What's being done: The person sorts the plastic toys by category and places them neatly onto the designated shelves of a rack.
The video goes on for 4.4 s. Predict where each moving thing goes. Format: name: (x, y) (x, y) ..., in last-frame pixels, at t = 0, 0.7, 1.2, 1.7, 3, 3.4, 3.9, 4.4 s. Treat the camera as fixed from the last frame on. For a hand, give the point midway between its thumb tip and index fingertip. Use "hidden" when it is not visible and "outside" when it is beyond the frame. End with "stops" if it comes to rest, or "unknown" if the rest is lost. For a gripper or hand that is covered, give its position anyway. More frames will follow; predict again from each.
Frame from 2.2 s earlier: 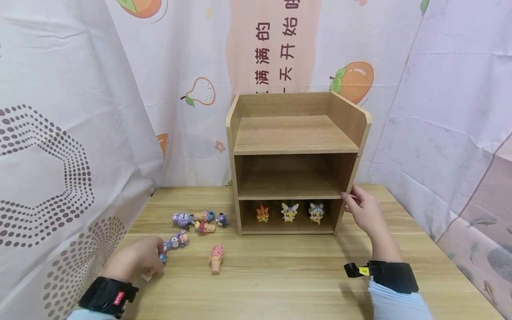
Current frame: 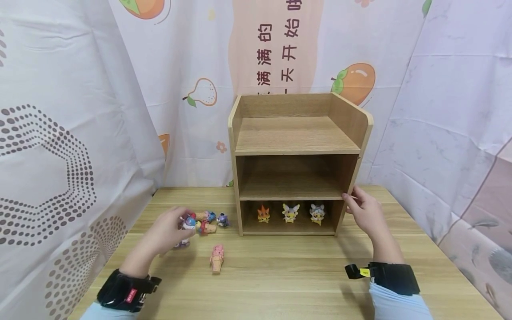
blue ice cream figure with red top: (189, 221) (211, 207) (234, 205) (255, 203) (299, 187) (305, 182) (310, 175) (316, 172)
left hand: (197, 224) (219, 208) (242, 206) (264, 205) (308, 188) (314, 182) (320, 174) (325, 171)

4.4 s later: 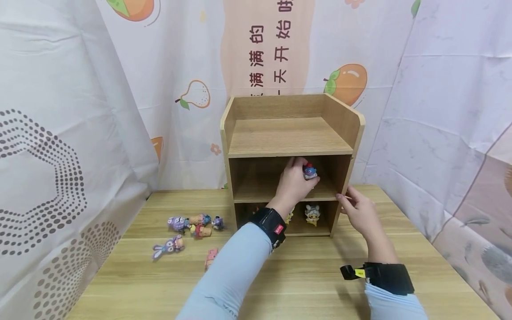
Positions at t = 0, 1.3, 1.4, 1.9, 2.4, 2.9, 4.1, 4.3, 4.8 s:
left hand: (319, 172) (315, 178) (316, 178) (320, 178) (322, 176) (322, 174) (302, 184) (299, 190) (282, 201)

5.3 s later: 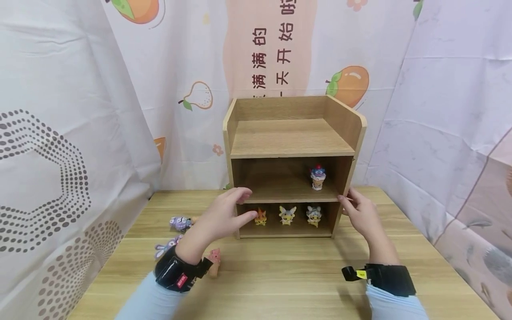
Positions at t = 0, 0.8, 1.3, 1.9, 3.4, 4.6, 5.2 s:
pink ice cream cone figure: (214, 262) (214, 262) (214, 262) (214, 262) (216, 260) (220, 232) (225, 225)
left hand: (258, 205) (230, 220) (225, 234) (222, 252) (222, 263) (230, 235) (235, 227)

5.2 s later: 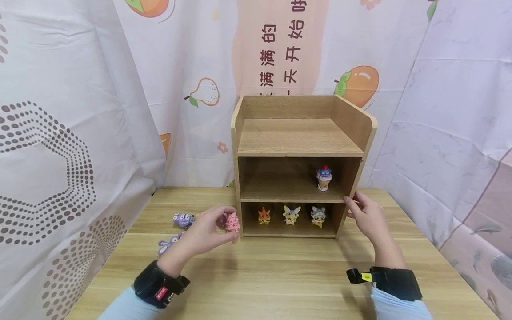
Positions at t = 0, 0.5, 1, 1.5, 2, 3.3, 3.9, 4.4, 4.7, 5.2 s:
pink ice cream cone figure: (232, 224) (239, 217) (247, 210) (258, 203) (268, 197) (285, 184) (297, 180) (298, 177) (299, 175) (304, 176)
left hand: (240, 225) (247, 217) (255, 210) (267, 203) (277, 196) (294, 182) (306, 178) (307, 176) (307, 174) (312, 175)

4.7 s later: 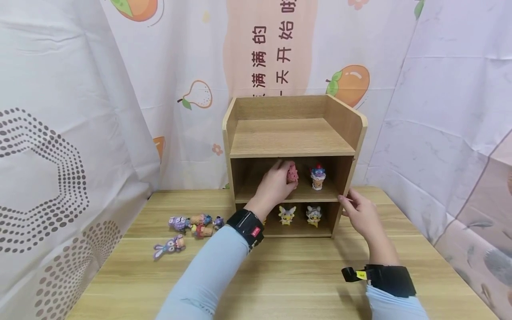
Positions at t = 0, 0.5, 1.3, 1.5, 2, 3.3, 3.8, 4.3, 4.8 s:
left hand: (301, 174) (305, 175) (304, 176) (304, 176) (304, 175) (273, 194) (238, 196) (215, 198) (210, 207)

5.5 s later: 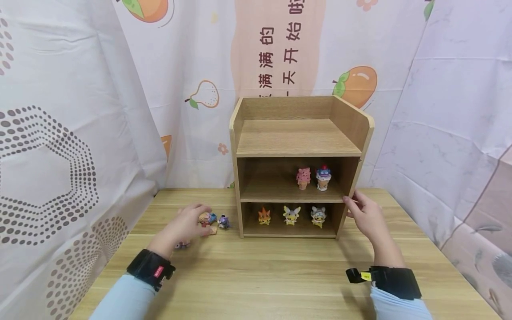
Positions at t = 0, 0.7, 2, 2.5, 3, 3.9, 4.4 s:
yellow and red ice cream cone figure: (210, 229) (210, 229) (209, 229) (210, 229) (210, 227) (207, 214) (207, 211)
left hand: (215, 221) (211, 229) (212, 234) (213, 233) (213, 232) (214, 217) (215, 214)

